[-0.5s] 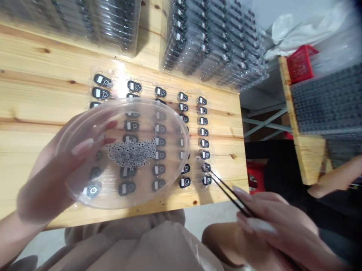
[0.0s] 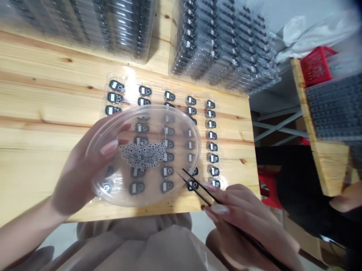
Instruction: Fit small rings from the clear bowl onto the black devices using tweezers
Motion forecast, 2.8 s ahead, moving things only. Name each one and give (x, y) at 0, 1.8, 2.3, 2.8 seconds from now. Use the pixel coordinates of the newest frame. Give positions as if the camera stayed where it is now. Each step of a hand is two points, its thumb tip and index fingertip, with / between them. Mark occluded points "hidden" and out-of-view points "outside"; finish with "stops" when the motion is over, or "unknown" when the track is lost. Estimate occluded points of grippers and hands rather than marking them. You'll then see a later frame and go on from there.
black tweezers: (229, 217) (239, 156) (239, 156) hidden
right hand: (207, 205)/(202, 208) (228, 150)/(225, 147) (228, 150)/(226, 147) unknown

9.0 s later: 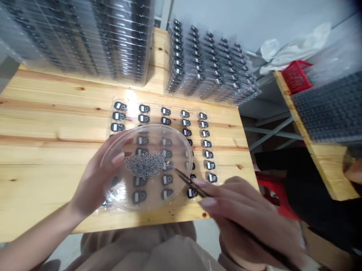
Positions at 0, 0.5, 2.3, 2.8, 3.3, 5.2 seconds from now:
black tweezers: hidden (206, 210) (234, 136) (272, 175) (210, 215) (236, 135)

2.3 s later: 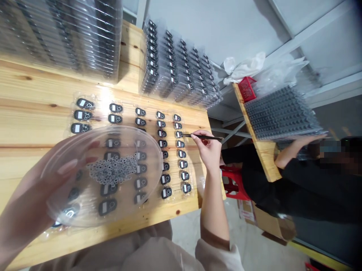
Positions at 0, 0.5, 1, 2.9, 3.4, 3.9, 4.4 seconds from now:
black tweezers: (203, 137) (226, 171) (175, 216) (203, 137) (203, 137) (185, 156) (145, 200)
right hand: (192, 135)/(193, 135) (195, 161)/(200, 159) (149, 202)/(142, 196) (194, 134)/(195, 133) (193, 134)/(195, 133) unknown

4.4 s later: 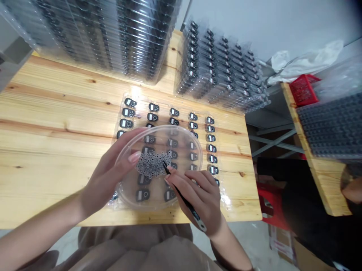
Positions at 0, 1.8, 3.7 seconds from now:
black tweezers: (184, 196) (241, 134) hidden
right hand: (174, 181)/(166, 179) (229, 129)/(227, 130) unknown

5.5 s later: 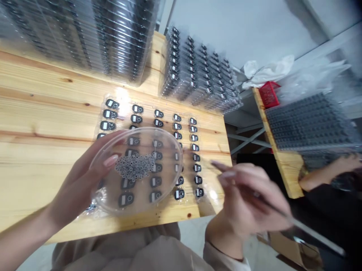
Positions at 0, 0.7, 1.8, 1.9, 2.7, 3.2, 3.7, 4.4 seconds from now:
black tweezers: (266, 203) (217, 124) (216, 125) (216, 125) (214, 125) (214, 126) (200, 144) (158, 200)
right hand: (214, 171)/(219, 170) (208, 121)/(207, 122) (207, 121)/(206, 123) stops

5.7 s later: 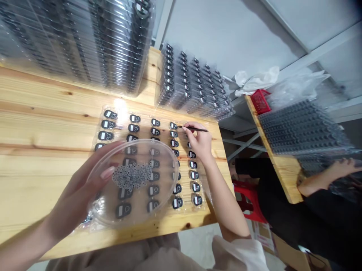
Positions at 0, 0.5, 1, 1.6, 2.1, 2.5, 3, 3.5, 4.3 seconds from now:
black tweezers: (192, 129) (192, 130) (178, 226) (152, 209) (151, 206) (192, 212) (196, 138) (195, 140) (194, 140)
right hand: (184, 128)/(182, 128) (184, 128)/(183, 128) (167, 215)/(160, 211) (141, 198)/(137, 193) (139, 195)/(135, 192) (174, 195)/(165, 198) (187, 135)/(186, 135) (185, 137)/(184, 137) (185, 138)/(184, 137)

